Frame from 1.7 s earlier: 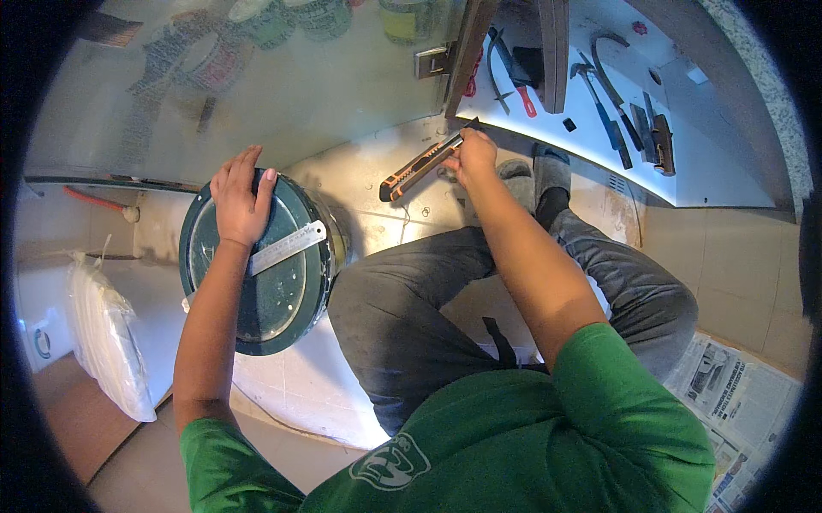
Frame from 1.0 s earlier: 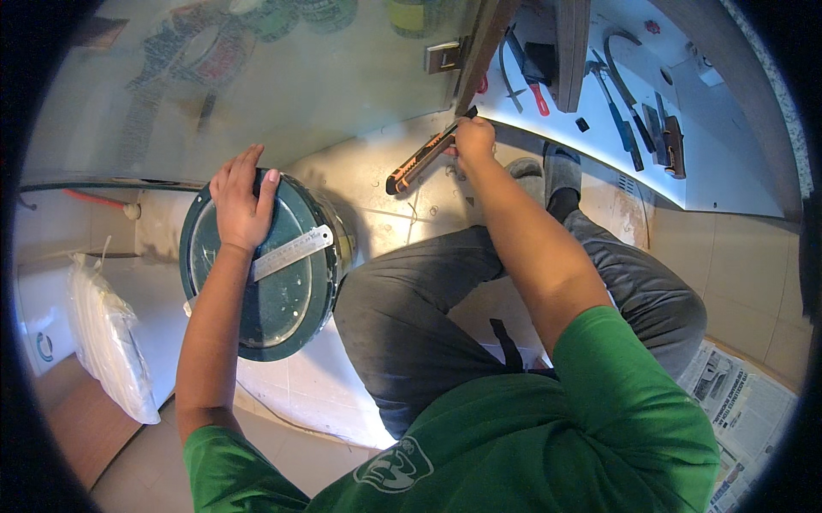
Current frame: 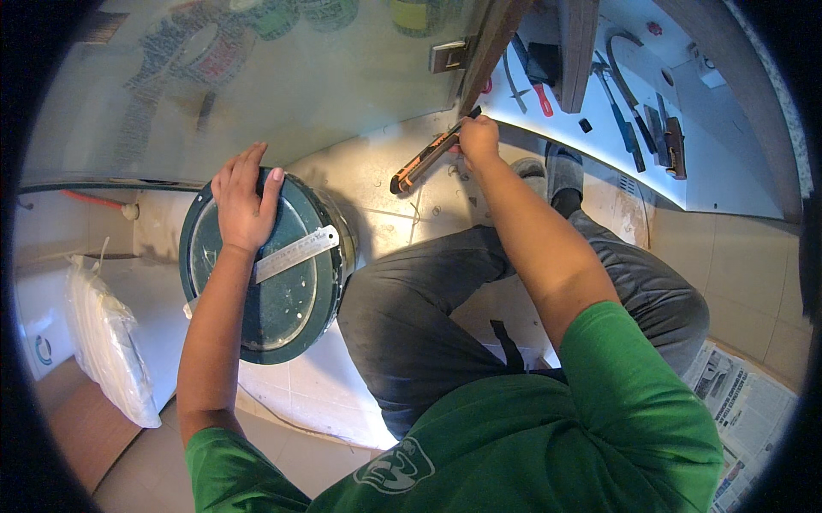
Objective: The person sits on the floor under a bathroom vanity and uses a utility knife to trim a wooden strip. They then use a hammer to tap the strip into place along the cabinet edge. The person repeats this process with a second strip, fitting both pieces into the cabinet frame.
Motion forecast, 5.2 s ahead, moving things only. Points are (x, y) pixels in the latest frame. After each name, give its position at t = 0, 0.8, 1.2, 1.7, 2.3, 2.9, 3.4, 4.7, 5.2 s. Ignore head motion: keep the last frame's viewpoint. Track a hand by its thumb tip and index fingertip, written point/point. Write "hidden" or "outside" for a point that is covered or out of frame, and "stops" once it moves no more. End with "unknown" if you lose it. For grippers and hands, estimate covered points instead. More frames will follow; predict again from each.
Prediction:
orange and black utility knife: (432, 154) (437, 153) (439, 162) (437, 157) (426, 131) (431, 136) (432, 96) (463, 63) (426, 17)
right hand: (462, 116)/(461, 123) (481, 106)/(484, 116) (471, 121)/(475, 127) (466, 115)/(470, 121) (474, 91)/(481, 99) (475, 96)/(481, 103) (494, 53)/(498, 62) (543, 5)/(545, 19) outside

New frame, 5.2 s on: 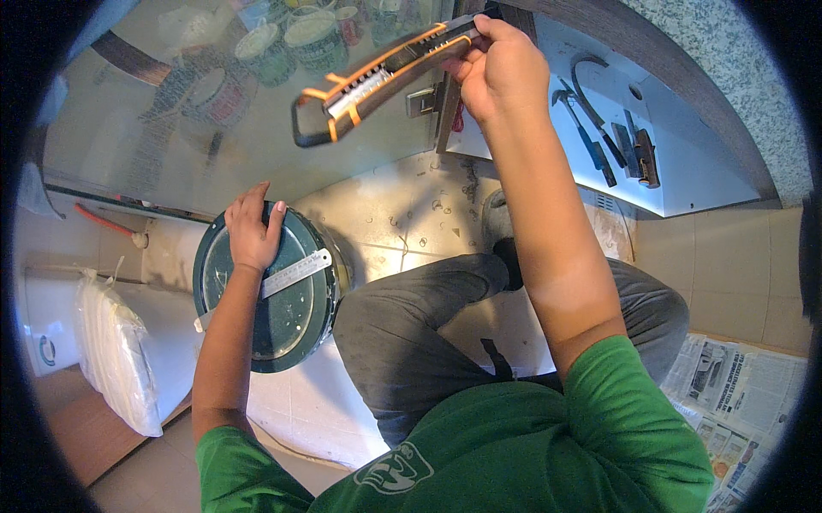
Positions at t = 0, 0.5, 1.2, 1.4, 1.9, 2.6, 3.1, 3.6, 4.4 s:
orange and black utility knife: (392, 74) (478, 165) (524, 310) (544, 255) (560, 51) (537, 30) (511, 60) (535, 41) (508, 75)
right hand: (480, 17)/(475, 19) (515, 88)/(511, 90) (524, 292)/(506, 293) (536, 255)/(527, 247) (559, 71)/(550, 34) (542, 46)/(532, 17) (531, 74)/(506, 53) (540, 56)/(528, 28) (530, 82)/(504, 64)

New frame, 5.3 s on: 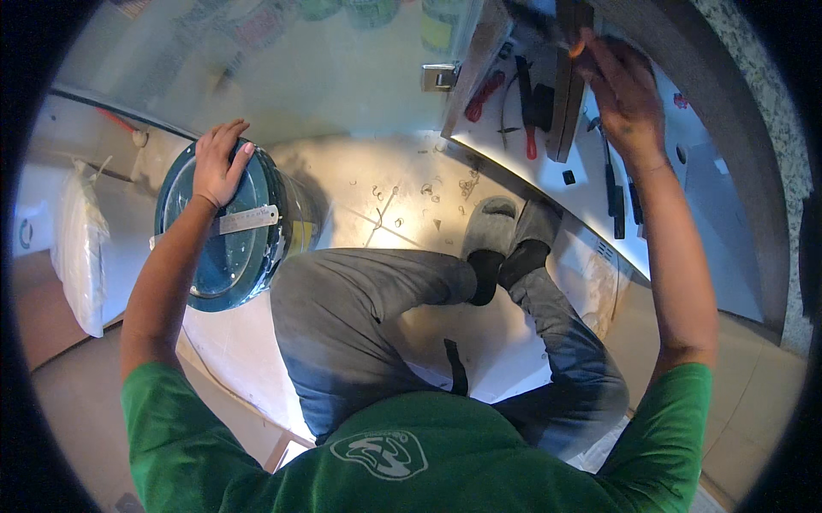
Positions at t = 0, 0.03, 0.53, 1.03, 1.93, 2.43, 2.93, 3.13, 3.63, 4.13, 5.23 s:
orange and black utility knife: (582, 54) (586, 44) (527, 93) (539, 87) (487, 155) (484, 143) (498, 125) (504, 126) (491, 131) (554, 77) (578, 55)
right hand: (581, 82)/(571, 45) (583, 73)/(578, 33) (552, 113)/(526, 82) (541, 113)/(535, 73) (504, 170)/(487, 142) (496, 153)/(481, 131) (513, 139)/(498, 112) (517, 146)/(502, 116) (504, 145)/(490, 121) (558, 111)/(550, 74) (576, 85)/(571, 39)

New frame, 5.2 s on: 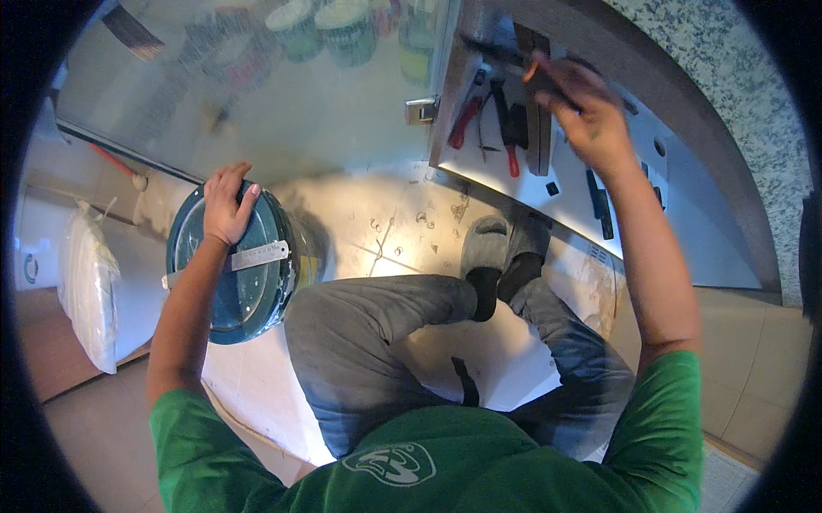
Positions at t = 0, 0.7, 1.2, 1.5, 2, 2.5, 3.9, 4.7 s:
orange and black utility knife: (539, 77) (548, 60) (553, 57) (542, 75) (540, 332) (547, 336) (535, 335) (533, 340)
left hand: (256, 187)/(248, 164) (256, 187)/(248, 164) (256, 187)/(248, 163) (256, 187)/(247, 163) (304, 141)/(294, 122) (473, 33)/(432, 40) (440, 133)/(414, 137) (416, 186)/(433, 154)
right hand: (541, 104)/(532, 63) (543, 83)/(543, 47) (542, 78)/(546, 44) (543, 93)/(540, 55) (544, 320)/(533, 313) (548, 326)/(543, 326) (535, 328)/(531, 328) (532, 334)/(529, 331)

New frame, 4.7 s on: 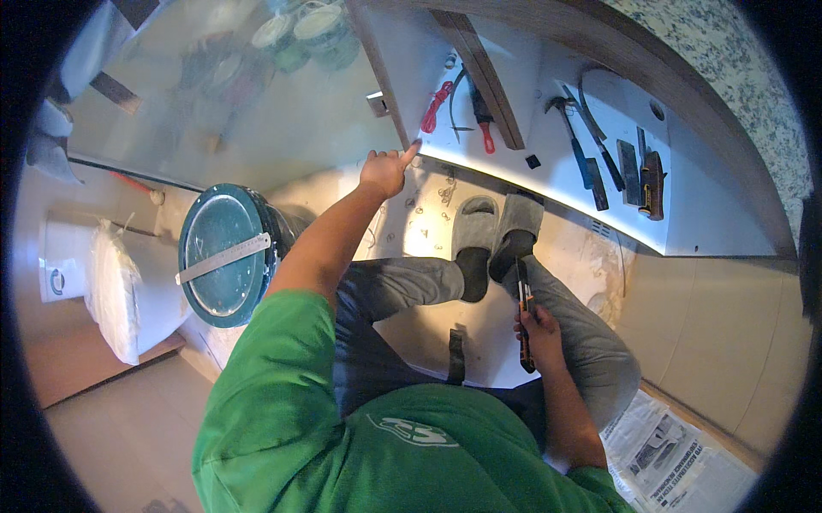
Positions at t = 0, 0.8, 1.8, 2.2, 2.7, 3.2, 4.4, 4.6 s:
orange and black utility knife: (525, 319) (527, 318) (523, 329) (506, 333) (492, 349) (529, 216) (448, 16) (448, 13)
left hand: (399, 174)/(412, 142) (427, 181)/(417, 147) (388, 59)/(357, 45) (459, 236)/(464, 211) (452, 243)/(462, 251) (433, 192)/(435, 186) (449, 207)/(442, 224) (450, 209)/(443, 224)
right hand: (523, 313)/(520, 310) (523, 312)/(521, 311) (524, 310)/(520, 313) (509, 310)/(499, 313) (492, 337)/(487, 336) (513, 208)/(514, 173) (461, 47)/(426, 17) (461, 44)/(427, 11)

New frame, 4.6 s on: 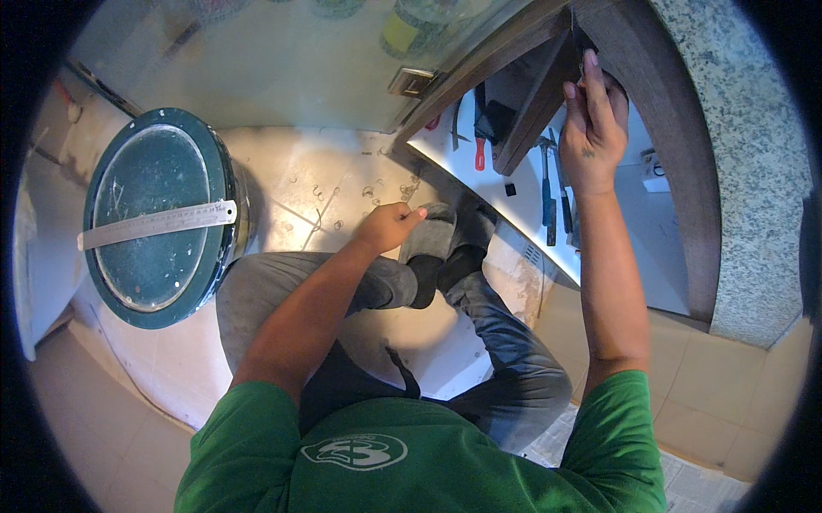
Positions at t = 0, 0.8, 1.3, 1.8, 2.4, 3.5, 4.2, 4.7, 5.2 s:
orange and black utility knife: (587, 67) (537, 108) (583, 63) (550, 80) (517, 108) (433, 151) (477, 126) (447, 131) (555, 91)
right hand: (565, 90)/(582, 56) (543, 127)/(522, 94) (566, 84)/(575, 49) (550, 117)/(539, 79) (509, 129)/(487, 98) (435, 162)/(422, 142) (494, 143)/(473, 117) (455, 148)/(439, 124) (543, 106)/(540, 72)

